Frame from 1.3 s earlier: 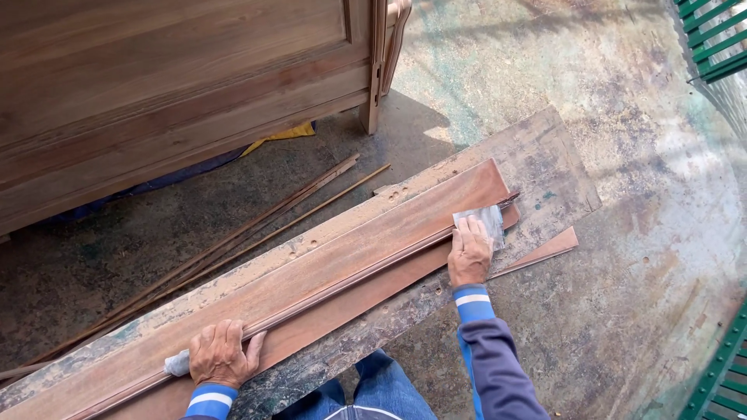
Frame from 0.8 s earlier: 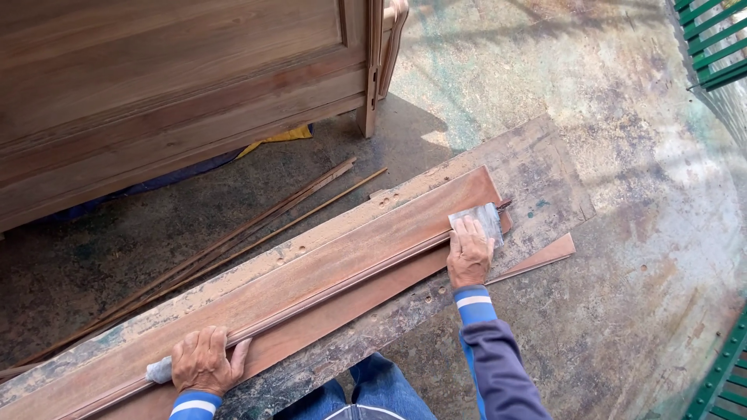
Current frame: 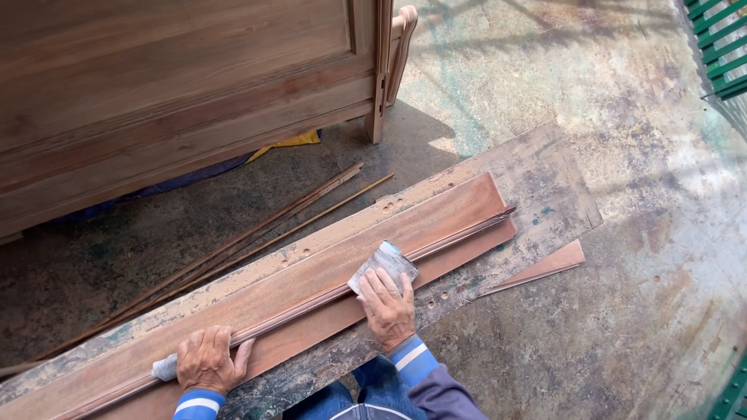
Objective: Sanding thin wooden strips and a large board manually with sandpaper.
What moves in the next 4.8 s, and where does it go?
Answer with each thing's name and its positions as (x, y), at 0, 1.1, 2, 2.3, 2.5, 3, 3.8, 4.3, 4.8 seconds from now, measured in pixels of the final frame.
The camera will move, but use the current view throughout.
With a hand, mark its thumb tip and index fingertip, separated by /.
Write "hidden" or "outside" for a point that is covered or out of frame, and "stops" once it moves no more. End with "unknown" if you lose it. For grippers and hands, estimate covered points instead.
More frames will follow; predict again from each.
folded gray sandpaper sheet: (383, 270) (407, 258) (366, 277) (442, 236) (390, 259) (408, 252) (442, 244) (426, 249) (367, 271)
right hand: (364, 294)/(366, 275) (385, 278)/(385, 264) (339, 301)/(343, 283) (414, 243)/(418, 234) (360, 275)/(368, 260) (378, 265)/(385, 253) (409, 253)/(414, 242) (398, 255)/(406, 242) (336, 296)/(341, 277)

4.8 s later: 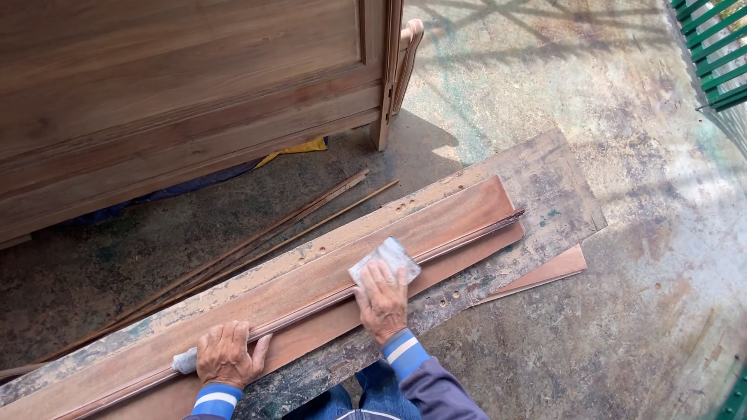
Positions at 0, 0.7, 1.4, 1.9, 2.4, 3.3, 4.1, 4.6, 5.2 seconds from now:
folded gray sandpaper sheet: (384, 266) (378, 264) (395, 255) (453, 236) (478, 233) (457, 235) (383, 265) (440, 237) (350, 277)
right hand: (353, 290)/(359, 271) (356, 284)/(359, 268) (367, 271)/(374, 255) (427, 243)/(432, 231) (449, 238)/(457, 226) (432, 247)/(436, 232) (362, 294)/(362, 274) (418, 255)/(423, 237) (336, 304)/(335, 282)

